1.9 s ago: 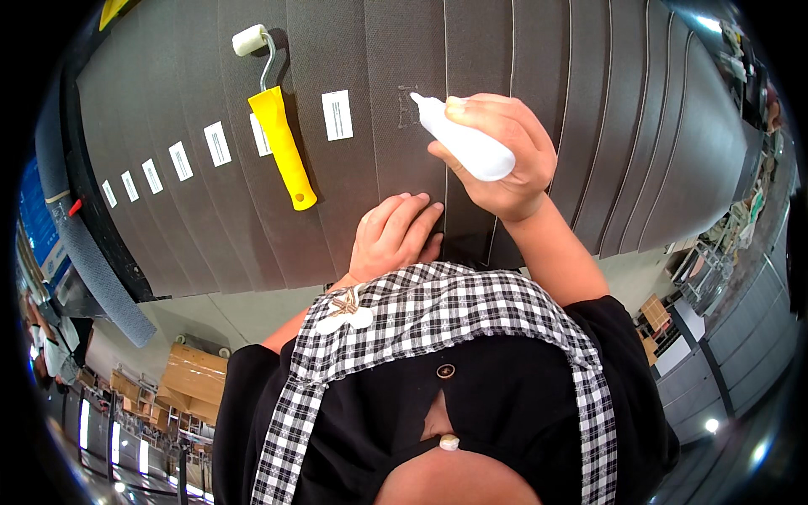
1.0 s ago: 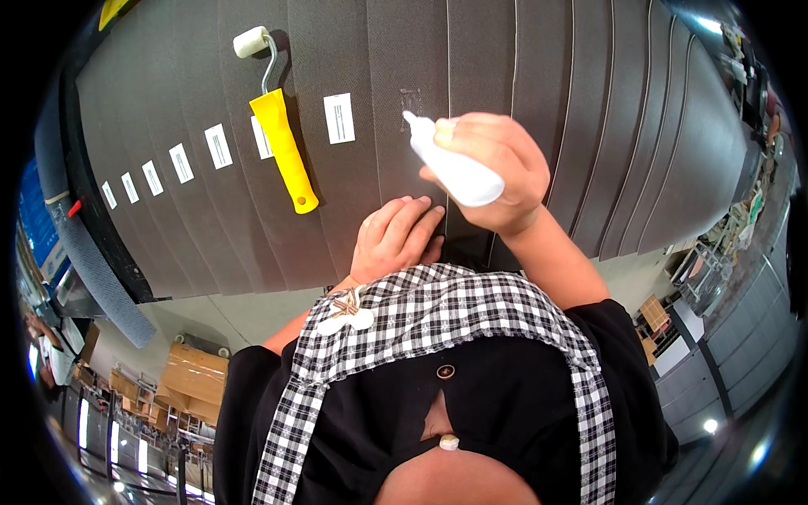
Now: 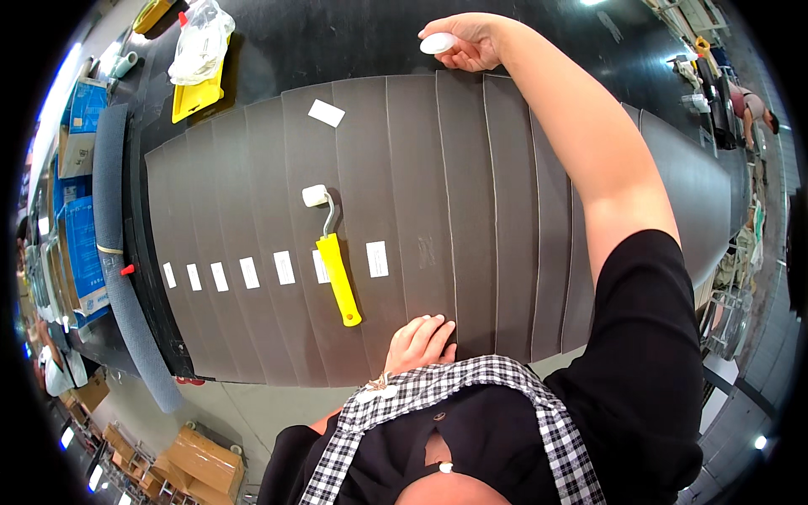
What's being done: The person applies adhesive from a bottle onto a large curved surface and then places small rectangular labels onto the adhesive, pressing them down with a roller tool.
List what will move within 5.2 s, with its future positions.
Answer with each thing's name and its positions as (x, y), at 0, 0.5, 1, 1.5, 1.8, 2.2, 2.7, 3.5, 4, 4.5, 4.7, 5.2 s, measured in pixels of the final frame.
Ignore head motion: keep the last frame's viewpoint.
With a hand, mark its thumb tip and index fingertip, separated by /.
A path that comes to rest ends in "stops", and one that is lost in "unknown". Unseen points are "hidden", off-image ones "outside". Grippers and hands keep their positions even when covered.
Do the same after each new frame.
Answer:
white glue bottle: (438, 43) (426, 54) (427, 53) (412, 53) stops
yellow-handled roller: (335, 264) (335, 264) (335, 264) (335, 264) (335, 264) (335, 264) (335, 264) (335, 264) (335, 264) (335, 264) (335, 264) (317, 265)
white rectangular label: (326, 114) (326, 114) (332, 118) (347, 140) (362, 162) (416, 241) (416, 260) (412, 247) (412, 248) (414, 245) (408, 251) (408, 251)
left hand: (450, 347)/(451, 326) (339, 243)/(345, 216) (325, 130)/(329, 117) (336, 119)/(324, 114) (343, 150)/(341, 160) (393, 229)/(387, 233) (409, 265)/(409, 271) (414, 267)/(410, 271) (423, 286)/(412, 252) (424, 283)/(413, 249) (397, 286)/(381, 259) (354, 290)/(330, 293)
right hand: (415, 35)/(430, 50) (417, 43)/(425, 62) (438, 29)/(441, 49) (520, 95)/(518, 93) (484, 203)/(479, 188) (426, 238)/(416, 223) (422, 238)/(420, 219) (418, 218)/(409, 203) (415, 220)/(406, 204) (413, 211)/(408, 194) (432, 202)/(435, 183) (421, 316)/(412, 300)

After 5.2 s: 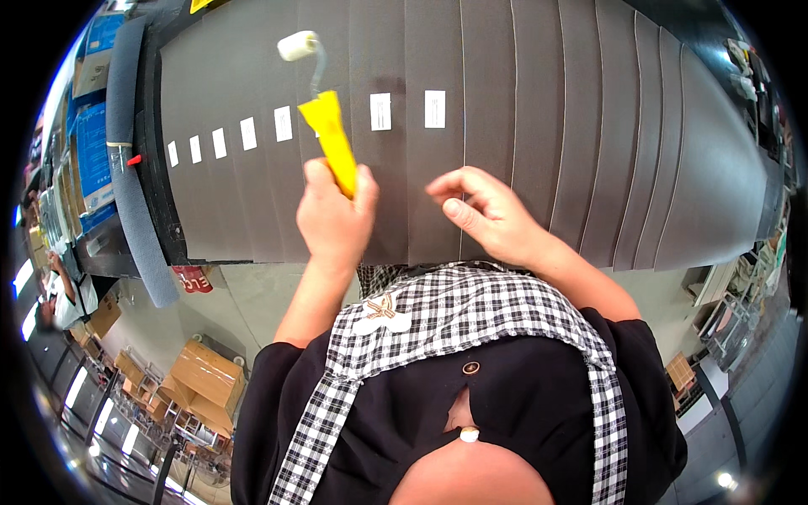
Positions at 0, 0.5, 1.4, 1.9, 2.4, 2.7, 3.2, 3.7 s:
yellow-handled roller: (328, 128) (446, 188) (449, 166) (450, 180) (451, 135) (437, 165) (441, 136) (462, 203)
left hand: (371, 174)/(342, 175) (426, 246)/(419, 230) (421, 209)/(421, 204) (419, 211)/(418, 205) (418, 212)/(419, 206) (416, 208)/(416, 202) (427, 206)/(427, 200) (418, 196)/(419, 194)
right hand: (446, 209)/(439, 192) (436, 189)/(424, 205) (438, 174)/(430, 196) (441, 180)/(430, 203) (436, 146)/(427, 169) (433, 166)/(426, 186) (452, 136)/(440, 157) (443, 171)/(435, 193)

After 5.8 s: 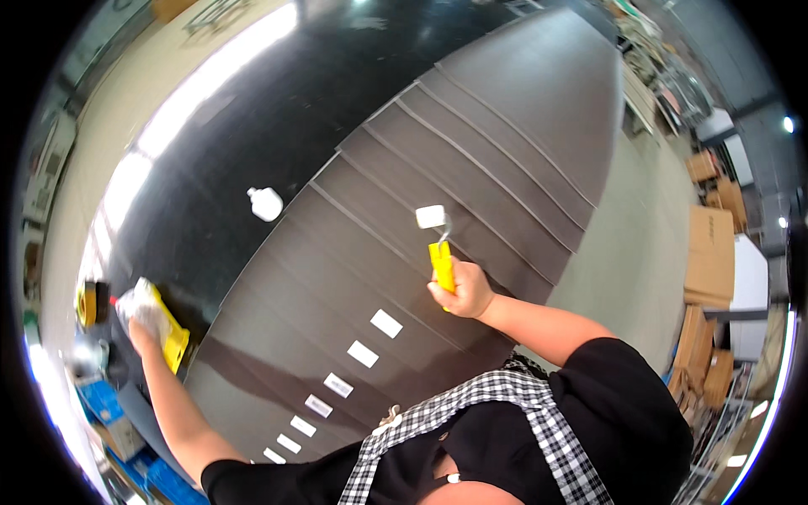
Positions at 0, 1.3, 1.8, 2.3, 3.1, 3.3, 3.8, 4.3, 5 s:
white glue bottle: (265, 203) (265, 203) (265, 203) (268, 208) (454, 267) (453, 253) (445, 256) (446, 268) (449, 274)
yellow-handled roller: (441, 260) (481, 246) (489, 183) (486, 197) stops
left hand: (171, 294)/(165, 288) (396, 190)/(394, 176) (294, 234)/(255, 237) (283, 215)/(270, 216) (442, 316)/(395, 311) (427, 326)/(387, 322) (448, 339)/(422, 330) (490, 331)/(480, 315) (491, 331)/(484, 314)
right hand: (442, 290)/(448, 277) (460, 268)/(460, 269) (490, 200)/(490, 176) (484, 244)/(475, 231) (464, 254)/(443, 263) (462, 240)/(444, 246) (446, 250)/(433, 244) (436, 285)/(432, 263) (440, 292)/(434, 271)

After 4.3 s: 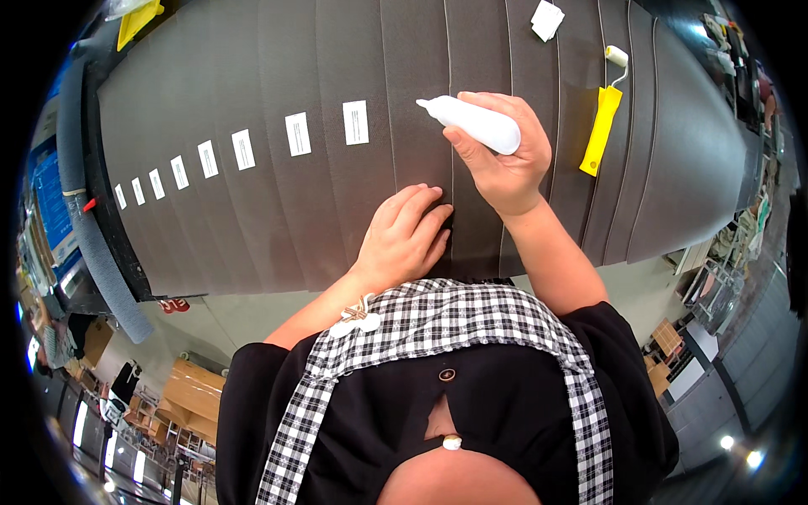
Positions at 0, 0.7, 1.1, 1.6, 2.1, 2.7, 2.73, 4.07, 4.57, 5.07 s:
white glue bottle: (476, 124) (473, 133) (479, 159) (485, 129) (496, 128) hidden hidden (490, 139) (491, 160) (495, 177)
right hand: (443, 129)/(467, 100) (440, 141)/(462, 111) (447, 168)/(466, 136) (449, 139)/(476, 107) (462, 134)/(488, 105) unknown

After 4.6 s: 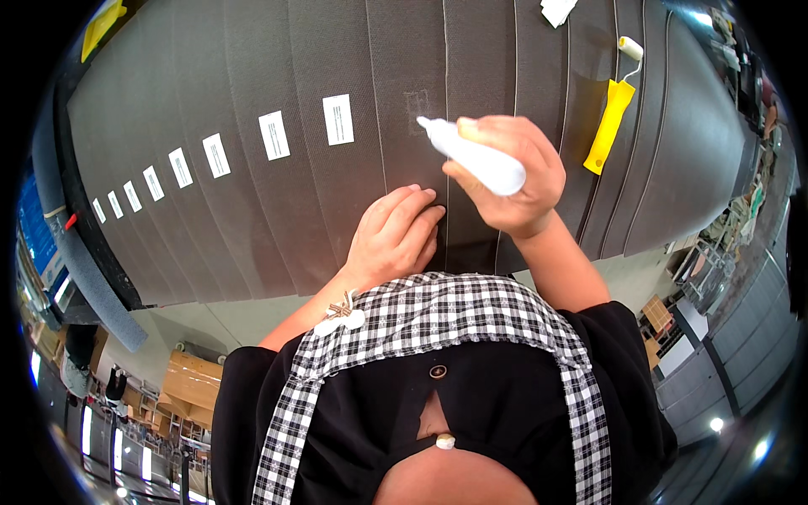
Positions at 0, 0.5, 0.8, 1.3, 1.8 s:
white glue bottle: (477, 155) (482, 174) (469, 135) (468, 147) (485, 172)
right hand: (443, 158)/(467, 127) (450, 177)/(473, 146) (432, 143)/(456, 112) (433, 154)/(454, 122) (452, 177)/(475, 150)

